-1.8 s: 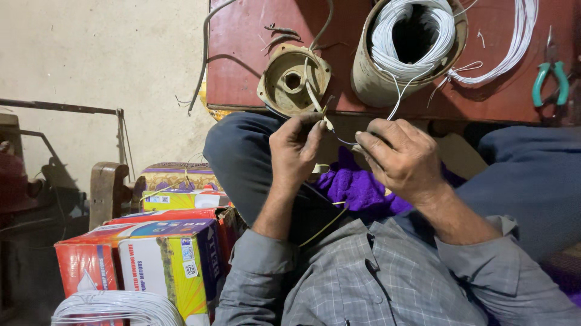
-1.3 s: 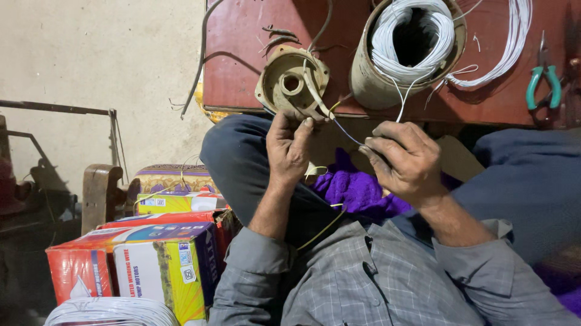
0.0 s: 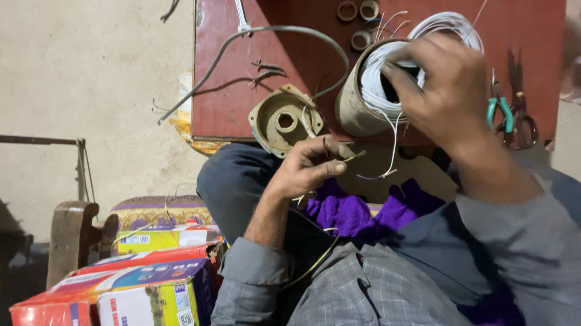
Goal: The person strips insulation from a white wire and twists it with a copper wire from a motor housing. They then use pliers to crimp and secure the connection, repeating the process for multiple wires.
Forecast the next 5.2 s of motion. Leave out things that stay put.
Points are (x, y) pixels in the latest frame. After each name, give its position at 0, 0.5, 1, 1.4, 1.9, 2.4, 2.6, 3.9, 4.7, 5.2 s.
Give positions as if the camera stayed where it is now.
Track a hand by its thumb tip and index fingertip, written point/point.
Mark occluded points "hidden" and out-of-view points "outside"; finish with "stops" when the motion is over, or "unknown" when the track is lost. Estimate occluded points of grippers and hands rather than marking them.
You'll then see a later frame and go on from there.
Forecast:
white-sheathed cable end with coloured leads: (325, 149) (322, 149) (330, 149) stops
white winding lead wire: (387, 118) (370, 136) (370, 128) (378, 133) (386, 131) (385, 129) (385, 126) (390, 126) (384, 124) (385, 128)
left hand: (341, 168)/(344, 158) (344, 166)/(344, 163) (366, 148)/(364, 136) (372, 149)/(374, 143) (380, 152)/(389, 143) (383, 151)/(386, 142) (382, 148)/(386, 141) (386, 146)/(390, 141) (381, 146)/(385, 141) (380, 149)/(382, 144)
right hand: (383, 69)/(390, 62) (375, 174)/(379, 167) (375, 162)/(386, 152) (380, 163)/(390, 151) (391, 158)/(404, 146) (397, 150)/(400, 141) (394, 145)/(401, 144) (408, 146)/(414, 125) (407, 146)/(418, 137) (408, 146)/(403, 143)

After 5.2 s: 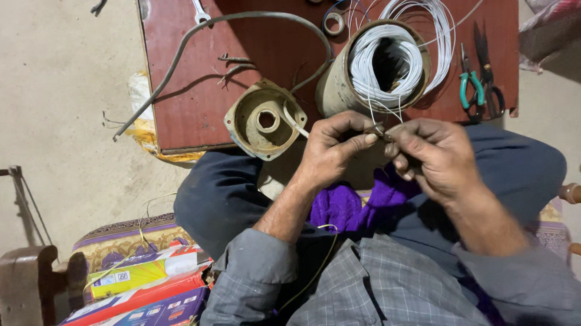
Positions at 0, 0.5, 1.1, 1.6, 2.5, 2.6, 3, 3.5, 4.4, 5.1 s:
teal-handled needle-nose pliers: (468, 78) (468, 78) (468, 78) (468, 78) (468, 78) (468, 78) (468, 78) (468, 78) (464, 79) (445, 176)
white-sheathed cable end with coloured leads: (325, 143) (324, 143) (325, 143) (326, 144) (324, 145) (324, 145) (323, 146) (313, 142) (308, 149) (316, 150)
white winding lead wire: (372, 116) (371, 114) (372, 113) (372, 113) (369, 115) (368, 115) (368, 115) (349, 121) (339, 121) (347, 123)
left hand: (373, 139)/(373, 133) (372, 139)/(373, 133) (374, 137)/(375, 132) (374, 138)/(374, 133) (370, 139)/(369, 135) (370, 140)/(369, 137) (370, 142)/(368, 136) (353, 145)/(350, 140) (342, 160)/(341, 139) (357, 152)/(361, 148)
right hand: (401, 132)/(394, 130) (390, 134)/(391, 138) (390, 144)/(396, 132) (396, 148)/(403, 133) (391, 141)/(385, 143) (395, 141)/(387, 142) (387, 151)/(394, 140) (478, 87)/(475, 91) (466, 76)/(472, 85) (430, 181)/(440, 172)

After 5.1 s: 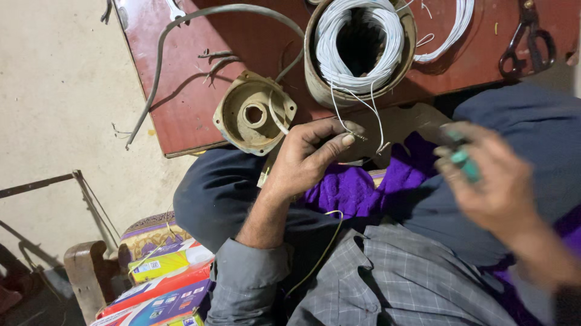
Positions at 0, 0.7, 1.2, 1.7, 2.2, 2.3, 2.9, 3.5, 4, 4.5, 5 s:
teal-handled needle-nose pliers: (458, 156) (404, 151) (400, 154) (399, 165) (395, 169) (394, 170) (389, 172) (411, 134) (412, 129) (416, 141) (426, 150)
white winding lead wire: (337, 109) (337, 110) (334, 110) (334, 110) (334, 108) (335, 108) (336, 107) (326, 105) (325, 103) (337, 104) (338, 104)
left hand: (349, 140)/(356, 134) (352, 138)/(353, 132) (353, 140)/(354, 133) (353, 139)/(355, 133) (353, 138)/(353, 127) (354, 138)/(353, 126) (346, 140)/(352, 127) (341, 135)/(349, 136) (339, 135)/(348, 136) (346, 138)/(350, 124) (354, 133)/(358, 121)
right hand: (440, 163)/(452, 152) (403, 174)/(414, 159) (394, 176)/(410, 165) (391, 185)/(391, 172) (395, 190)/(398, 198) (392, 187)/(383, 193) (397, 189)/(385, 203) (427, 121)/(434, 107) (419, 112)/(434, 112) (415, 163)/(442, 157) (438, 181)/(437, 177)

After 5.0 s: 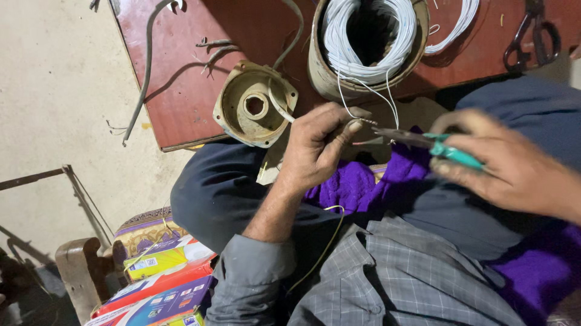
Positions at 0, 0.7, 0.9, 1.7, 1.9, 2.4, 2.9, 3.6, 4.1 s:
teal-handled needle-nose pliers: (431, 144) (424, 138) (423, 138) (410, 164) (437, 136) (428, 132) (425, 133) (421, 150) (453, 145)
right hand: (442, 175)/(440, 171) (432, 163)/(439, 143) (429, 164)/(436, 145) (431, 185)/(435, 208) (441, 163)/(446, 147) (450, 128)/(458, 123) (440, 137)/(449, 124) (422, 173)/(445, 174) (457, 164)/(433, 165)

